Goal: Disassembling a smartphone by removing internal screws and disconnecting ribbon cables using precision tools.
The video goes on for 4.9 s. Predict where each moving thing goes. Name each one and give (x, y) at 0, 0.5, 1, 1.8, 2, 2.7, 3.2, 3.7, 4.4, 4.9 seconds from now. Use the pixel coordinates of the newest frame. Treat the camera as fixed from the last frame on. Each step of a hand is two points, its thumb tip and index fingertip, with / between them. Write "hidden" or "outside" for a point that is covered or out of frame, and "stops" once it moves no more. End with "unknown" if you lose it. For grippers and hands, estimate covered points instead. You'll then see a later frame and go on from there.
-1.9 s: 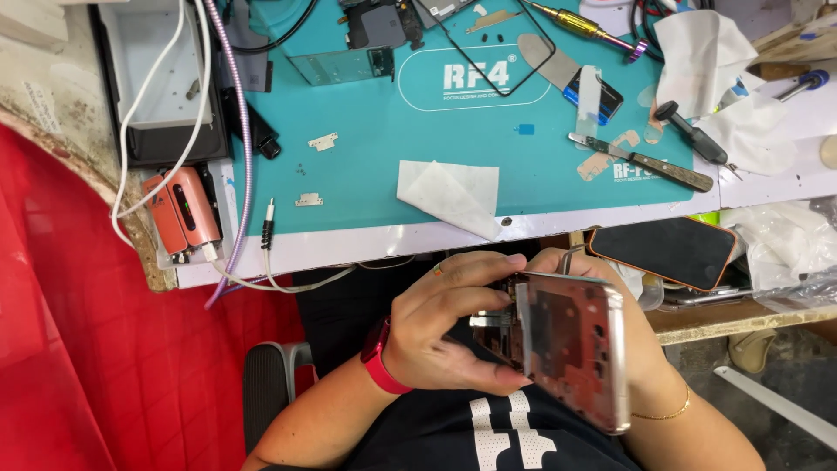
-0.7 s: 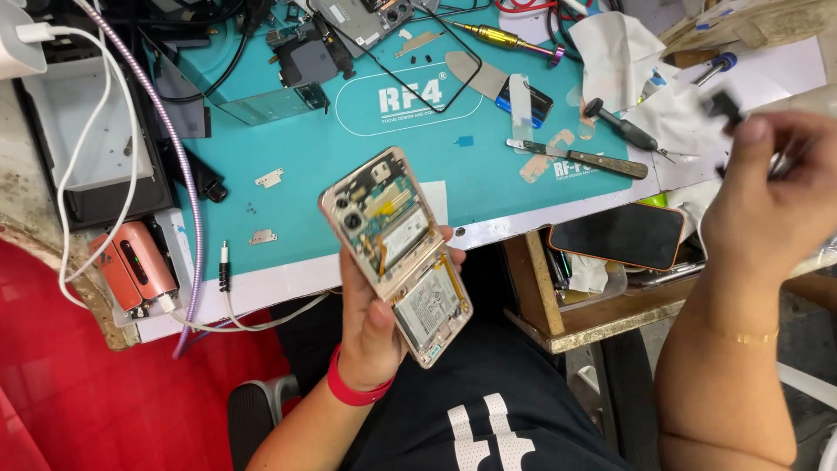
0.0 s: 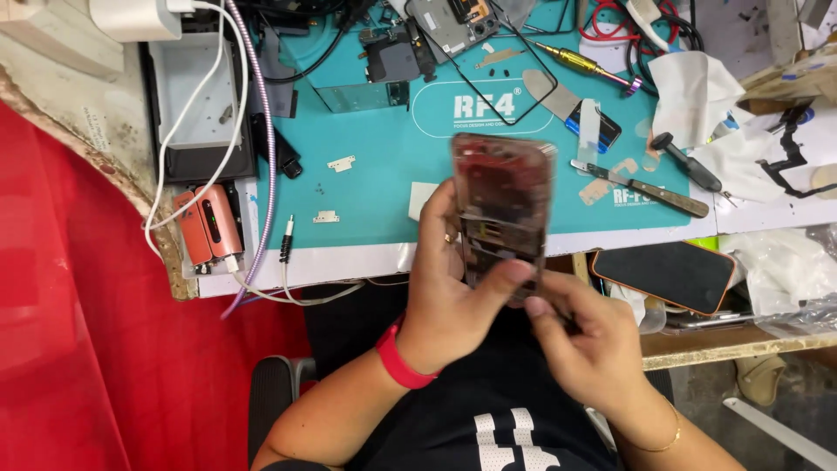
metal tweezers: (678, 268) (573, 295) (589, 260) (503, 228) (508, 228) (506, 236) (508, 235) (512, 236) (496, 251) (589, 265)
left hand: (513, 260)/(469, 184) (469, 214)/(474, 166) (470, 209)/(481, 178) (473, 211)/(484, 177) (472, 210)/(484, 177) (474, 210)/(485, 179) (473, 210)/(484, 183) (471, 208)/(481, 182) (467, 216)/(476, 193) (450, 227)/(439, 195)
right hand: (533, 306)/(528, 287) (536, 285)/(518, 272) (581, 274)/(563, 257) (548, 238)/(513, 228) (551, 238)/(520, 228) (536, 241)/(519, 236) (541, 240)/(521, 238) (531, 243)/(523, 230) (516, 243)/(491, 232) (559, 255)/(556, 247)

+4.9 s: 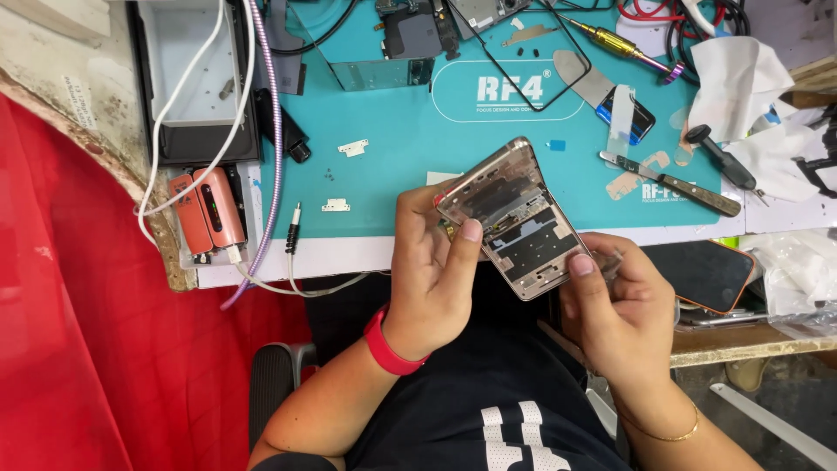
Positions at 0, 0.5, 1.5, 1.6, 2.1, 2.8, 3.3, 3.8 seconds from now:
opened foldable smartphone: (517, 220) (510, 235) (509, 228) (513, 229) (513, 235) (522, 269) (514, 271) (526, 224)
metal tweezers: (611, 266) (560, 282) (508, 287) (500, 316) (566, 344) (657, 312) (633, 329) (584, 323)
left hand: (470, 224)/(458, 189) (491, 222)/(491, 169) (484, 217)/(488, 185) (485, 217)/(488, 184) (485, 215)/(489, 180) (476, 272)/(490, 204) (434, 234)/(478, 174) (509, 281)/(481, 218)
right hand: (579, 254)/(574, 245) (565, 248)/(542, 242) (539, 266)/(510, 275) (535, 279)/(508, 292) (576, 332)/(544, 334) (614, 295)/(607, 282) (591, 324)/(585, 295) (551, 318)/(561, 287)

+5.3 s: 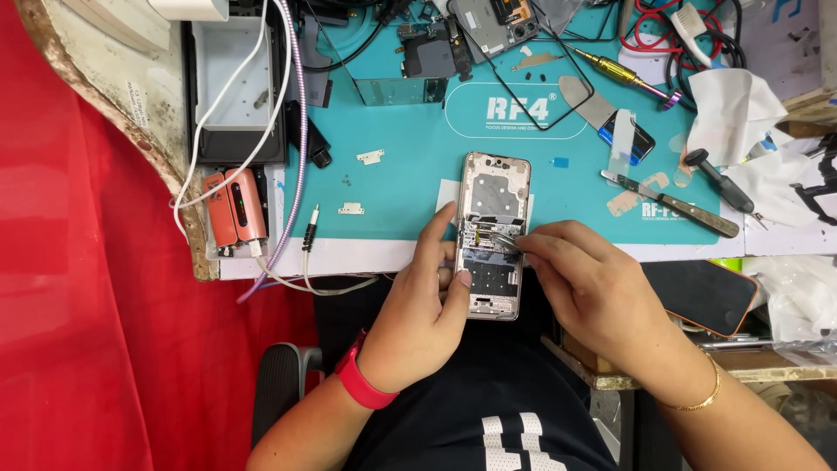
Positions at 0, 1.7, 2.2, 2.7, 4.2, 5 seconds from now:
opened foldable smartphone: (492, 235) (500, 218) stops
metal tweezers: (511, 243) (708, 207) stops
left hand: (465, 277)/(454, 206) (502, 305)/(488, 252) (507, 313)/(489, 253) (502, 312)/(481, 253) (545, 335)/(534, 343) (531, 313)/(522, 327)
right hand: (536, 260)/(521, 242) (704, 53)/(686, 32) outside unknown

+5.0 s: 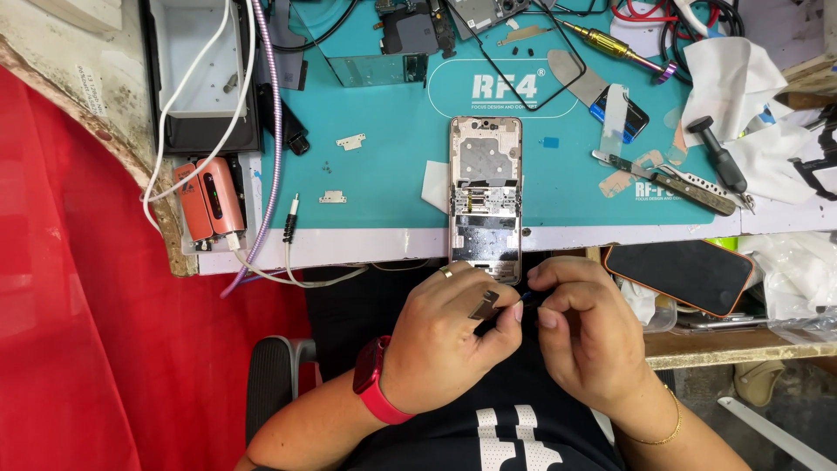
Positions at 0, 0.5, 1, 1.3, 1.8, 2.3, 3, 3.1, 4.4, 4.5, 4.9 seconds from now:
opened foldable smartphone: (487, 200) (487, 200) (487, 200) (487, 200) (487, 200) (487, 200) (488, 203) (490, 200) (471, 257) (474, 263) (476, 273)
black ribbon cable with blue tab: (494, 302) (509, 310) (503, 305) (469, 272) (506, 319) (550, 358) (517, 284) (517, 280) (513, 296) (512, 298) (505, 302)
left hand: (516, 299)/(508, 314) (520, 310)/(509, 324) (521, 306)/(515, 317) (477, 283)/(475, 266) (514, 335)/(501, 297) (547, 378)/(536, 381) (495, 238)/(467, 181) (490, 237)/(462, 179) (401, 323)/(510, 197) (411, 345)/(513, 204) (421, 375)/(524, 231)
right hand: (552, 312)/(554, 309) (542, 310)/(546, 305) (550, 317)/(552, 312) (703, 223)/(711, 214) (509, 353)/(511, 330) (570, 352)/(528, 352) (516, 294)/(519, 300) (513, 292)/(520, 298) (527, 284)/(525, 321) (524, 285)/(523, 321) (515, 286)/(519, 314)

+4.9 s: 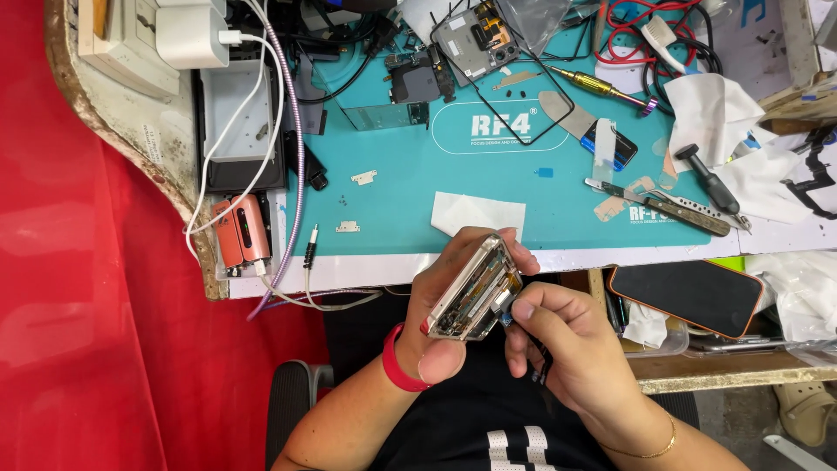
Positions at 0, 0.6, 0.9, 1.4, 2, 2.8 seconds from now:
opened foldable smartphone: (473, 288) (501, 319) (480, 298) (475, 292) (484, 307) (463, 365)
black ribbon cable with blue tab: (507, 318) (525, 317) (504, 307) (511, 320) (513, 307) (500, 376)
left hand: (421, 375)/(515, 249) (461, 408)/(529, 262) (436, 393)/(510, 253) (429, 362)/(514, 259) (462, 394)/(507, 261) (464, 438)/(486, 334)
right hand: (517, 303)/(521, 329) (514, 305)/(514, 333) (520, 318)/(517, 307) (521, 317)/(519, 310) (517, 313)/(524, 296) (503, 378)/(505, 360)

